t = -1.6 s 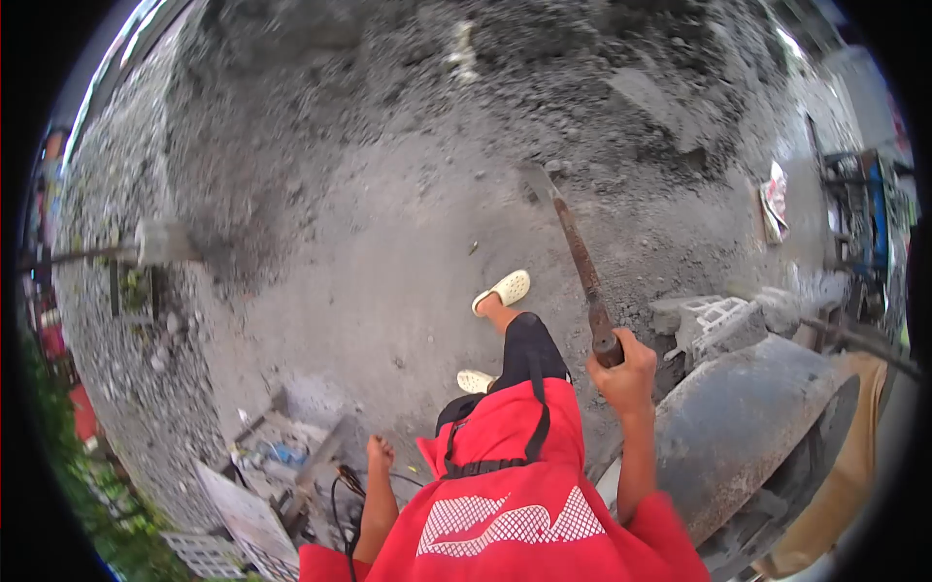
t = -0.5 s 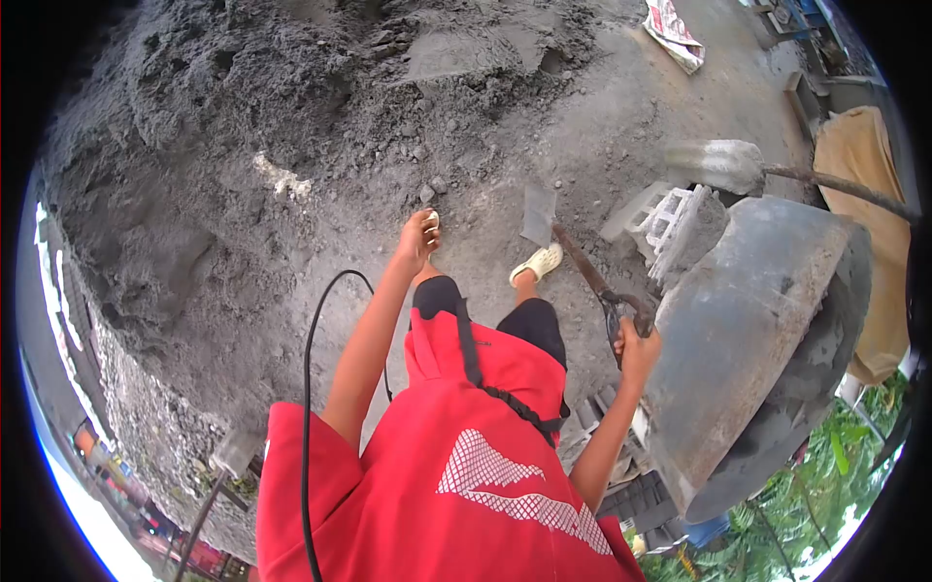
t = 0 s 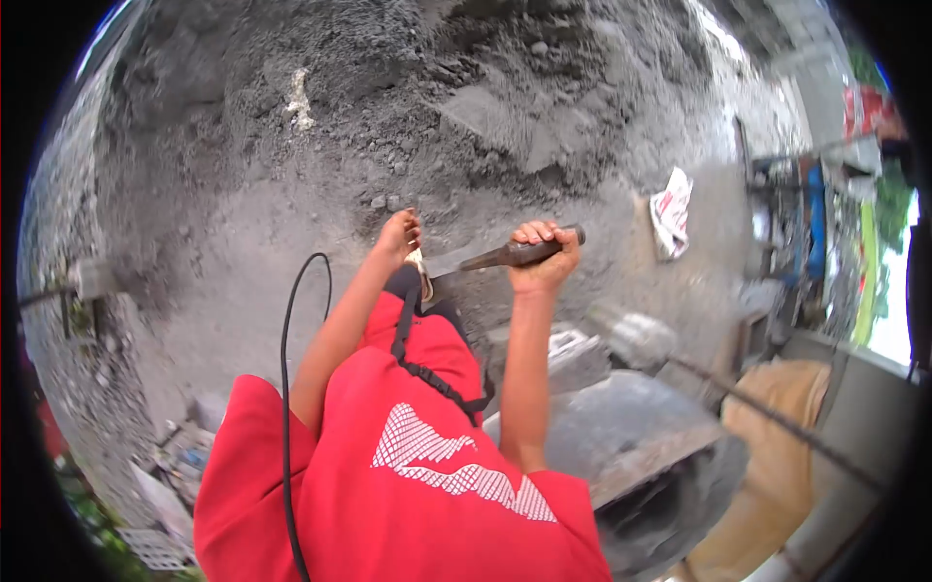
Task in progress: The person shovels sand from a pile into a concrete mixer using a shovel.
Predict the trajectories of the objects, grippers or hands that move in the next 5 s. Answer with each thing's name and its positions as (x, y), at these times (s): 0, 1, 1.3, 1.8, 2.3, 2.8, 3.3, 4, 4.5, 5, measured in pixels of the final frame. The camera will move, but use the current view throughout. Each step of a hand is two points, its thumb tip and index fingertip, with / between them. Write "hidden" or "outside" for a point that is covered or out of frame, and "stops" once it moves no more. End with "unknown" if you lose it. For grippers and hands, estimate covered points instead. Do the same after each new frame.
metal D-handle shovel: (478, 262) (552, 165) (534, 170) (485, 195) (477, 207) (468, 148) (467, 160) (499, 171) (554, 169) (568, 182)
left hand: (410, 214)/(414, 210) (487, 174)/(475, 161) (490, 179)/(486, 154) (457, 206)/(453, 195) (448, 236)/(443, 227) (455, 202)/(450, 192) (436, 170)/(428, 162) (469, 215)/(465, 211) (593, 239)/(582, 236) (605, 231)/(589, 234)
right hand: (560, 232)/(556, 232) (578, 197)/(555, 178) (561, 199)/(537, 183) (493, 238)/(469, 218) (518, 273)/(509, 237) (498, 224)/(486, 209) (462, 193)/(462, 183) (501, 233)/(501, 223) (615, 248)/(603, 239) (625, 229)/(617, 242)

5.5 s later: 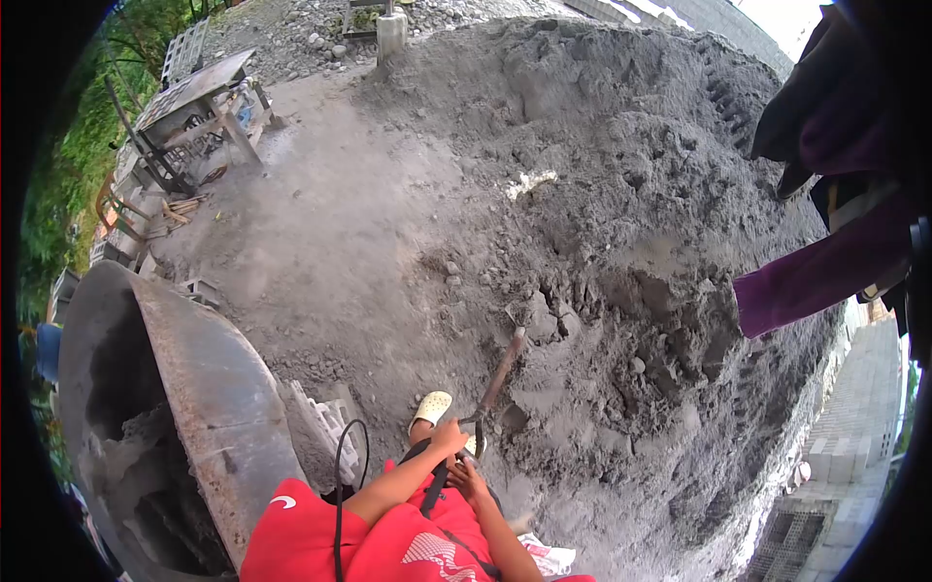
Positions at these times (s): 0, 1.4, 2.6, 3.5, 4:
metal D-handle shovel: (499, 378) (542, 405) (486, 322) (245, 424) (489, 348)
left hand: (467, 434)/(456, 419) (543, 393)/(541, 397) (505, 328)/(505, 333) (216, 410)/(225, 421) (455, 301)/(451, 308)
right hand: (467, 459)/(454, 462) (558, 501)/(556, 503) (579, 462)/(576, 465) (544, 333)/(549, 329) (633, 462)/(668, 443)

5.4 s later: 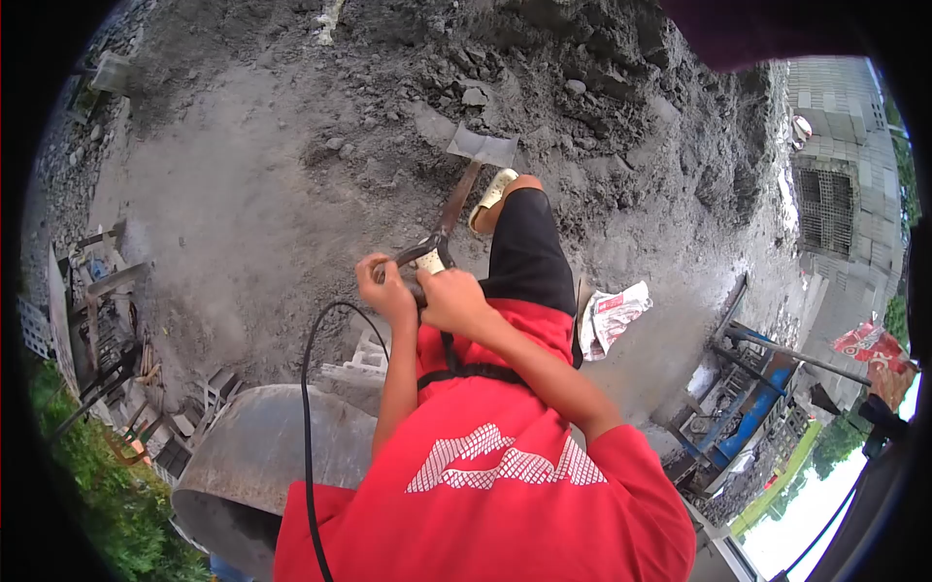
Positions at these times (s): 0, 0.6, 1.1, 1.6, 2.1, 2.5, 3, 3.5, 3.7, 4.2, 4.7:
metal D-handle shovel: (459, 199) (446, 186) (466, 155) (462, 169) (467, 171) (487, 182) (563, 201) (585, 258) (582, 284) (552, 274) (372, 237)
left hand: (389, 266)/(386, 262) (403, 245)/(397, 238) (443, 208)/(434, 202) (428, 219)/(424, 214) (426, 239)/(425, 236) (445, 267)/(445, 266) (554, 261)/(546, 262) (570, 246)/(571, 256) (577, 278)/(575, 284) (557, 271)/(558, 276) (421, 230)/(424, 239)
right hand: (432, 306)/(430, 287) (427, 286)/(434, 269) (460, 248)/(468, 234) (453, 256)/(458, 245) (475, 270)/(460, 281) (471, 280)/(458, 276) (594, 287)/(594, 287) (634, 359)/(632, 359) (640, 377)/(640, 380) (627, 364)/(627, 366) (592, 237)/(590, 242)

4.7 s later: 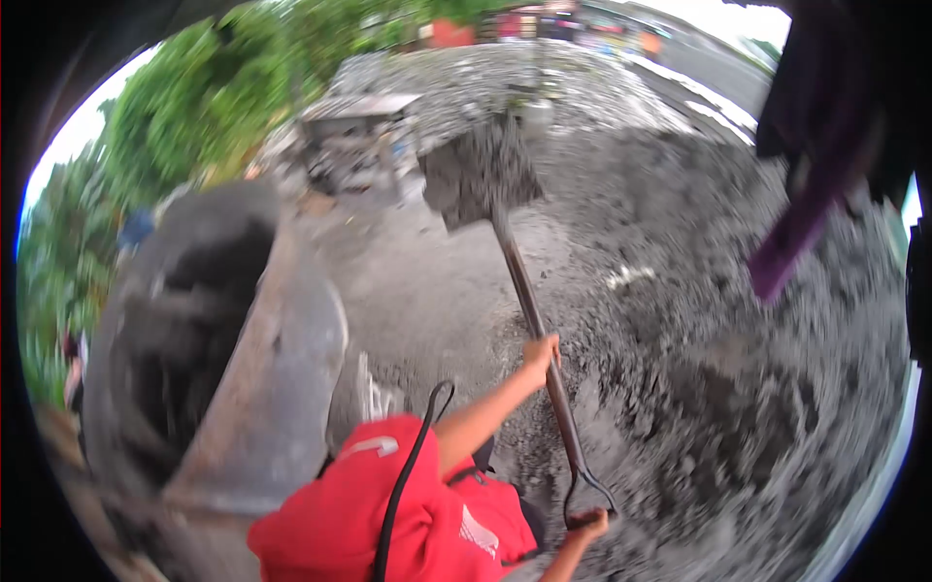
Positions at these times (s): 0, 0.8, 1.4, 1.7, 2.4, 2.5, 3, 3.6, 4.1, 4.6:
metal D-handle shovel: (534, 323) (426, 305) (653, 450) (761, 480) (792, 427) (786, 419) (794, 393) (785, 388) (762, 407) (683, 455)
left hand: (558, 344)/(554, 348) (446, 298)/(443, 302) (635, 470)/(630, 470) (739, 501)/(735, 502) (773, 422)/(781, 418) (766, 408)/(774, 405) (764, 377)/(770, 370) (756, 363)/(758, 359) (717, 381)/(717, 384) (610, 448)/(607, 445)
right hand: (600, 510)/(594, 512) (618, 440)/(624, 431) (683, 570)/(690, 568) outside (771, 452)/(763, 462) (767, 436)/(759, 446) (768, 400)/(762, 411) (759, 376)/(754, 386) (714, 397)/(709, 408) (596, 457)/(605, 459)

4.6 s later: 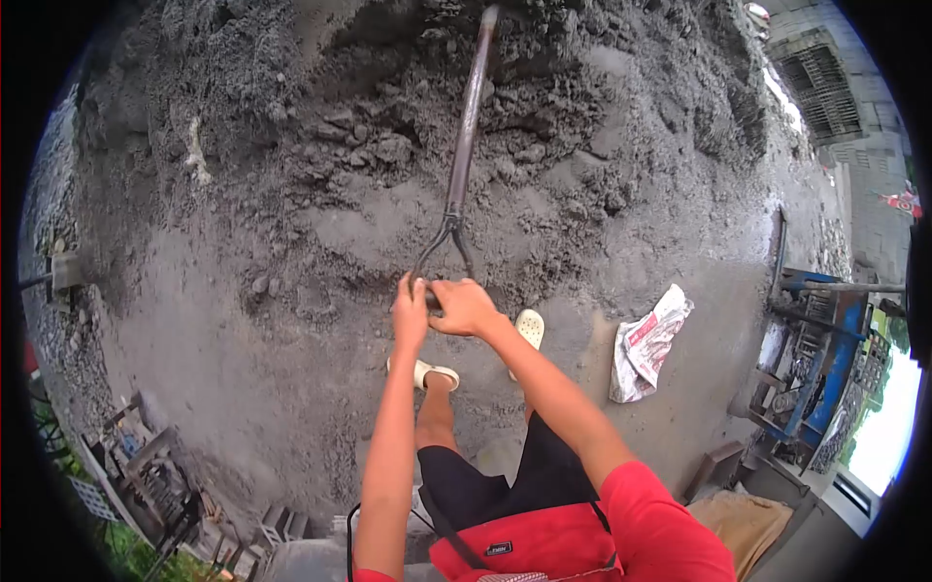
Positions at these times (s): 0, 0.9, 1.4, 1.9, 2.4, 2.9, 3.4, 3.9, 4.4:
metal D-handle shovel: (467, 128) (595, 326) (599, 347) (565, 361) (263, 510) hidden outside outside outside
left hand: (418, 279)/(412, 271) (584, 307)/(584, 318) (595, 331)/(596, 336) (570, 345)/(571, 350) (241, 496)/(248, 501) outside outside (392, 435)/(387, 442) (548, 334)/(578, 357)
right hand: (432, 316)/(436, 290) (653, 490)/(649, 484) (677, 483)/(689, 484) (681, 471)/(688, 471) (505, 382)/(510, 371) unknown

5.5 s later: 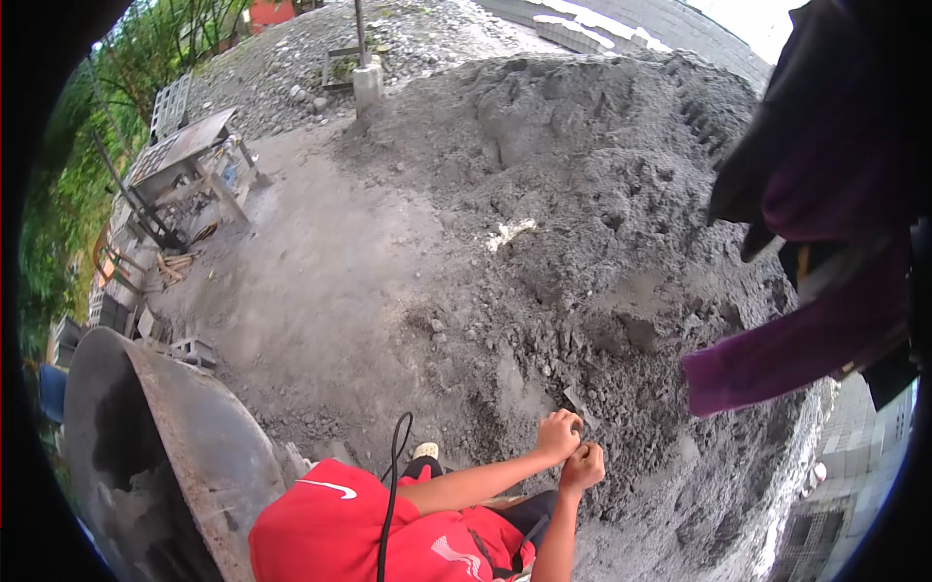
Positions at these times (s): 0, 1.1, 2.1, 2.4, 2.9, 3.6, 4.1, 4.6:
metal D-handle shovel: (578, 425) (616, 376) (550, 391) (532, 404) (518, 436) (560, 518) (534, 551) (510, 535)
left hand: (572, 431)/(577, 427) (611, 356)/(612, 356) (546, 372)/(545, 366) (514, 397)/(514, 392) (468, 449)/(460, 450) (554, 500)/(546, 499) (536, 542)/(534, 545) (515, 536)/(513, 540)
right hand: (591, 446)/(584, 448) (624, 375)/(618, 380) (548, 401)/(546, 402) (513, 417)/(512, 418) (459, 458)/(461, 462) outside outside outside

